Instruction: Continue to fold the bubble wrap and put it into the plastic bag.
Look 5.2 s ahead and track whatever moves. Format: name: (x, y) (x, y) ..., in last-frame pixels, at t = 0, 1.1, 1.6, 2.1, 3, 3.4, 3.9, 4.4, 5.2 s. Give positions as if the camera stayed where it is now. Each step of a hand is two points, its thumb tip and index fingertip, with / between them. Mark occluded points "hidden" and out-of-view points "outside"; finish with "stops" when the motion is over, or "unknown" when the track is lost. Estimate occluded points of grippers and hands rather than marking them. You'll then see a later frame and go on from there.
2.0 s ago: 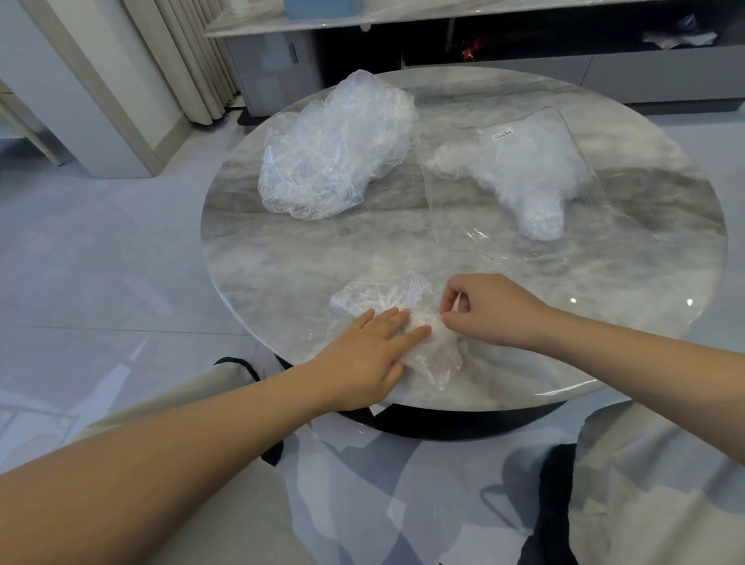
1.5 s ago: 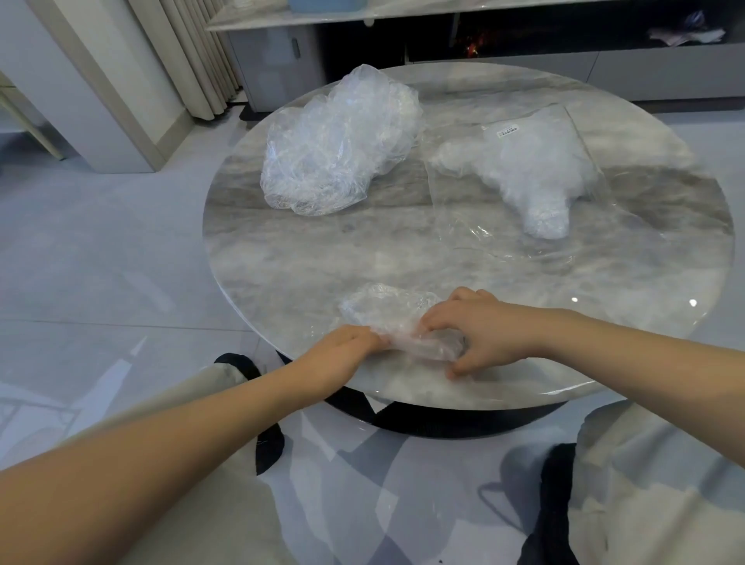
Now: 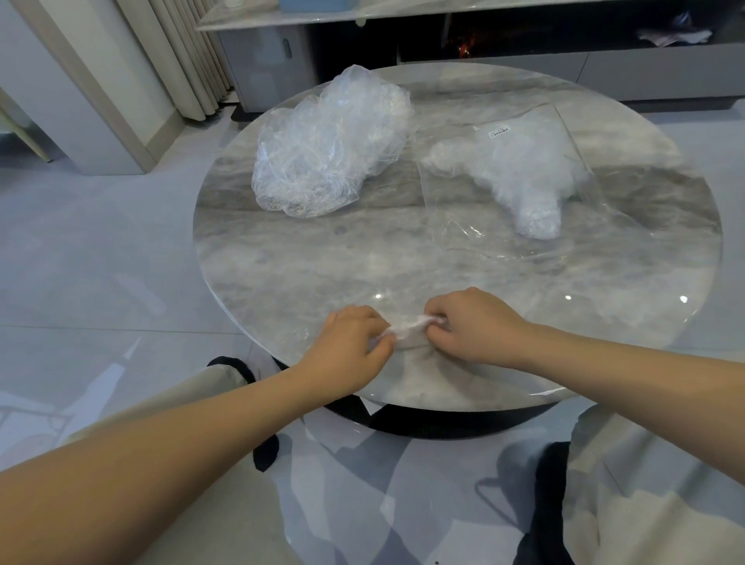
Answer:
small clear plastic wrap piece: (406, 326) (402, 335) (431, 318) (488, 239) (522, 288) (537, 250) (546, 225) (552, 202) hidden
clear plastic bag with label: (510, 184) (510, 184) (510, 184) (510, 184) (508, 182) (517, 198) (517, 208) (499, 203) (511, 187)
left hand: (394, 330)/(386, 346) (390, 363)/(384, 345) (392, 290)/(403, 292) (402, 258)/(419, 234) (465, 239)/(460, 223) (471, 230)/(470, 228) (475, 241)/(475, 239) (482, 263)/(480, 265) (452, 231)/(451, 207)
right hand: (426, 320)/(436, 329) (412, 349)/(397, 319) (412, 284)/(412, 280) (474, 214)/(475, 219) (518, 274)/(530, 261) (523, 231)/(527, 214) (549, 230)/(536, 232) (529, 221)/(548, 179) (488, 217)/(488, 220)

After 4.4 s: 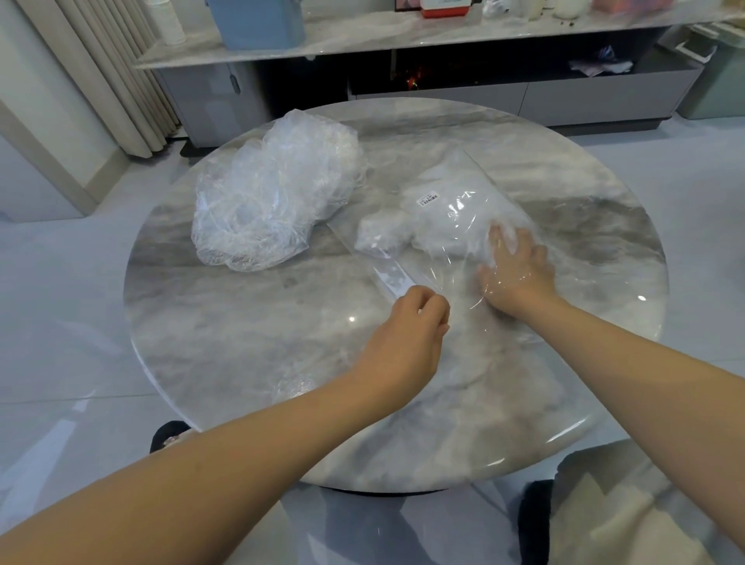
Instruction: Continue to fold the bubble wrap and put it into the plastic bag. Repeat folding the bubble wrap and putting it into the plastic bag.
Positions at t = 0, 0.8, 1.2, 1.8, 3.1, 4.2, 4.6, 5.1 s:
small clear plastic wrap piece: hidden hidden hidden hidden hidden (364, 366) (393, 401) (385, 396)
clear plastic bag with label: (454, 239) (464, 222) (485, 236) stops
pile of crumpled clear wrap: (275, 190) (275, 190) (275, 190) (281, 200) (284, 298) (289, 304) stops
left hand: (436, 320)/(434, 322) (404, 282)/(402, 257) (279, 215)/(291, 187) (278, 189)/(245, 138) (284, 304)/(226, 250) (352, 386)/(361, 328) (348, 393)/(357, 409) (330, 361)/(318, 357)
right hand: (483, 262)/(497, 219) (438, 270)/(439, 271) (346, 214)/(351, 173) (292, 199)/(314, 138) (335, 306)/(319, 225) (390, 357)/(397, 361) (437, 373)/(463, 385) (436, 368)/(445, 359)

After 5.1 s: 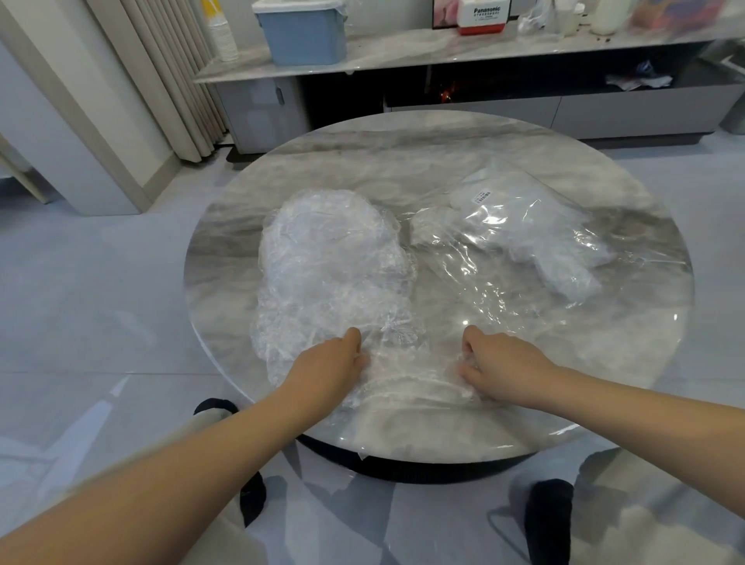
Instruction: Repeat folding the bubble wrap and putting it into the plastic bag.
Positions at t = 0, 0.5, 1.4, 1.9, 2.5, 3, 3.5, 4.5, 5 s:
small clear plastic wrap piece: (411, 380) (431, 378) (427, 386) (422, 397) (406, 388) (417, 397) (417, 406) (418, 382) (407, 374)
left hand: (363, 345)/(352, 341) (397, 394)/(403, 381) (413, 414)/(420, 349) (425, 404)/(436, 410) (393, 369)/(388, 346) (412, 409)/(410, 360) (415, 421)/(418, 358) (412, 380)/(399, 400) (384, 363)/(389, 361)
right hand: (460, 358)/(468, 350) (464, 362)/(472, 363) (449, 377)/(440, 374) (457, 403)/(417, 401) (413, 388)/(445, 400) (416, 387)/(431, 366) (412, 427)/(408, 389) (415, 404)/(426, 385) (409, 366)/(422, 365)

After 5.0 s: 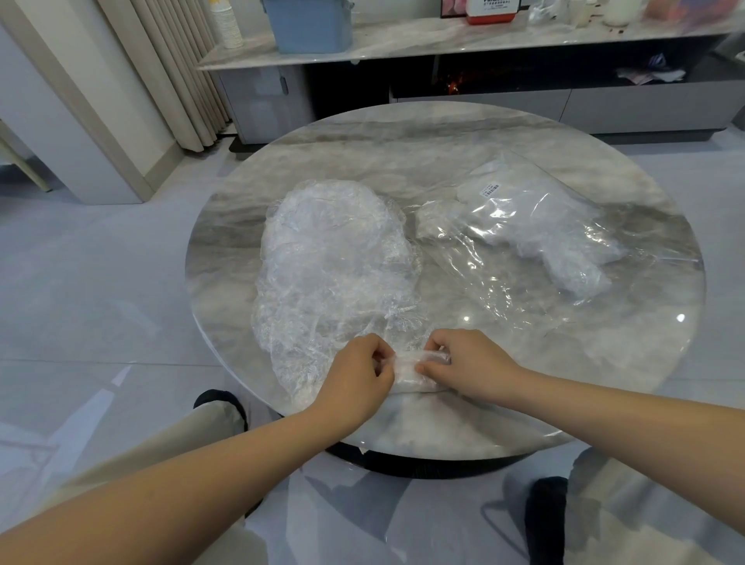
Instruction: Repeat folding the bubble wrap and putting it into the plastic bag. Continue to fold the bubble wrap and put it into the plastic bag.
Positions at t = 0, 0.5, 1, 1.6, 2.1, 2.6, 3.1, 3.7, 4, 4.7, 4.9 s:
small clear plastic wrap piece: (411, 368) (419, 368) (411, 370) (453, 301) (527, 266) (562, 285) (560, 274) (526, 283) (524, 277) (517, 260) hidden
clear plastic bag with label: (519, 237) (519, 237) (519, 237) (519, 237) (519, 237) (519, 237) (515, 224) (521, 237) (516, 247) (501, 247) (502, 240)
left hand: (388, 357)/(393, 355) (408, 426)/(401, 372) (410, 407)/(411, 351) (430, 301)/(434, 318) (487, 278)/(488, 274) (541, 312)/(506, 252) (503, 260)/(491, 268) (484, 253)/(482, 272) (476, 272)/(469, 289) (473, 289)/(460, 297) (475, 288)/(466, 286)
right hand: (414, 360)/(427, 359) (417, 360)/(418, 346) (424, 393)/(421, 384) (444, 310)/(461, 298) (528, 247)/(524, 259) (553, 278)/(558, 288) (551, 261)/(585, 264) (524, 274)/(506, 281) (528, 276)/(520, 267) (508, 265)/(534, 253) (518, 290)/(534, 254)

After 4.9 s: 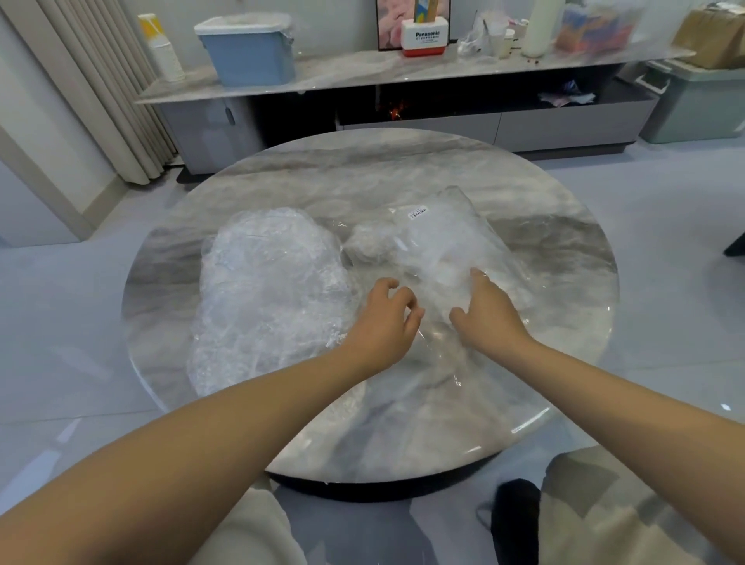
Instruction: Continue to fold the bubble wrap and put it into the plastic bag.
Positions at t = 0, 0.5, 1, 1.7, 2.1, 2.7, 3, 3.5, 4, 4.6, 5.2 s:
small clear plastic wrap piece: hidden hidden (347, 398) (329, 412) (354, 425) (346, 417) (362, 423) (363, 430) (379, 440) (360, 441) (353, 427)
clear plastic bag with label: (442, 259) (463, 267) stops
left hand: (419, 307)/(412, 306) (423, 338)/(423, 308) (342, 413)/(331, 387) (340, 446)/(334, 432) (315, 437)/(326, 445) (280, 406)/(293, 382) (329, 451)/(351, 401) (354, 469)/(365, 401) (283, 422)/(333, 390) (359, 500)/(369, 414) (328, 395)/(309, 430)
right hand: (459, 306)/(473, 270) (435, 324)/(426, 297) (374, 422)/(358, 403) (365, 420)/(369, 421) (394, 408)/(398, 416) (397, 398)/(390, 373) (391, 425)/(373, 405) (383, 436)/(369, 382) (409, 464)/(368, 434) (363, 452)/(374, 458) (351, 422)/(367, 422)

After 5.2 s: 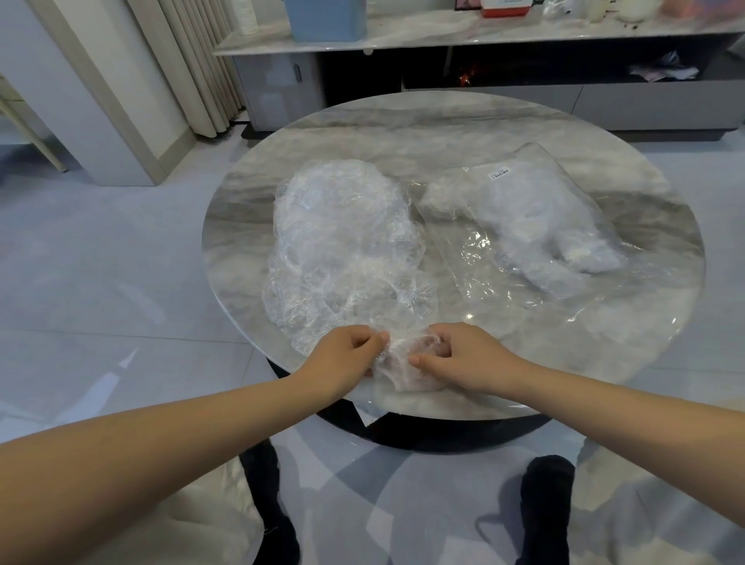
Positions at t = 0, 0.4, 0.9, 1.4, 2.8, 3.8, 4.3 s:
small clear plastic wrap piece: (407, 361) (420, 365) (419, 369) (420, 372) (423, 350) (426, 357) (472, 337)
left hand: (387, 329)/(367, 357) (403, 376)/(414, 357) (417, 412)/(427, 349) (416, 414)/(431, 352) (409, 346)/(407, 325) (410, 370)/(421, 363) (440, 319)/(456, 319)
right hand: (406, 357)/(421, 360) (419, 350)/(448, 359) (430, 376)/(419, 347) (442, 377)/(437, 353) (430, 345)/(436, 328) (441, 374)/(439, 366) (464, 311)/(453, 323)

